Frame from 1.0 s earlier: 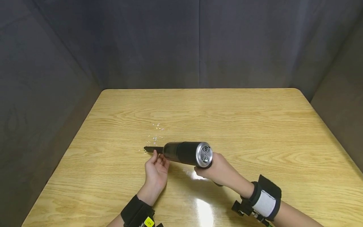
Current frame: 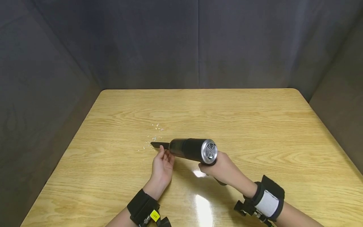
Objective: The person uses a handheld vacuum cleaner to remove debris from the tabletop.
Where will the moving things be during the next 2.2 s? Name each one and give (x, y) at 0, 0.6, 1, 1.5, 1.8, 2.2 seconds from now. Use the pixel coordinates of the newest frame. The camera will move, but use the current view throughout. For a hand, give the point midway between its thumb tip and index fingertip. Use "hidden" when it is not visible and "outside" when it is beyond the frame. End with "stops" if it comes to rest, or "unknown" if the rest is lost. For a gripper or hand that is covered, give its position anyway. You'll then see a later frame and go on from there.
black handheld vacuum cleaner: (190, 149) (191, 145) (194, 144) (196, 142) (199, 140) hidden
left hand: (166, 143) (168, 140) (170, 138) (173, 137) (175, 134) unknown
right hand: (201, 160) (201, 156) (203, 155) (205, 155) (206, 154) unknown

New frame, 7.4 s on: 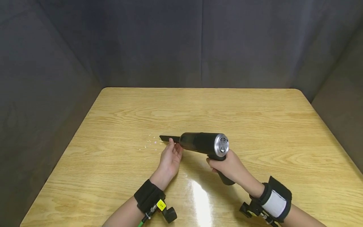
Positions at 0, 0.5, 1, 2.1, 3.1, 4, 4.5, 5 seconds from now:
black handheld vacuum cleaner: (202, 143) (205, 146) (206, 151) (197, 151) (198, 148) (194, 140) (189, 138) hidden
left hand: (174, 138) (176, 141) (175, 147) (167, 147) (169, 142) (168, 136) (164, 134) unknown
right hand: (208, 157) (211, 161) (212, 166) (204, 165) (204, 164) (198, 156) (194, 153) unknown

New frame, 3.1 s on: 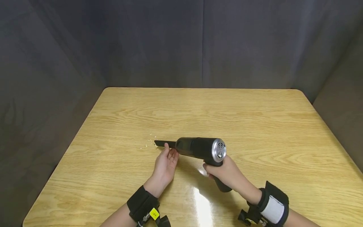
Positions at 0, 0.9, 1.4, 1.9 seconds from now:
black handheld vacuum cleaner: (199, 148) (194, 140) (190, 137) hidden
left hand: (170, 142) (169, 135) (165, 133) unknown
right hand: (204, 163) (199, 155) (194, 152) unknown

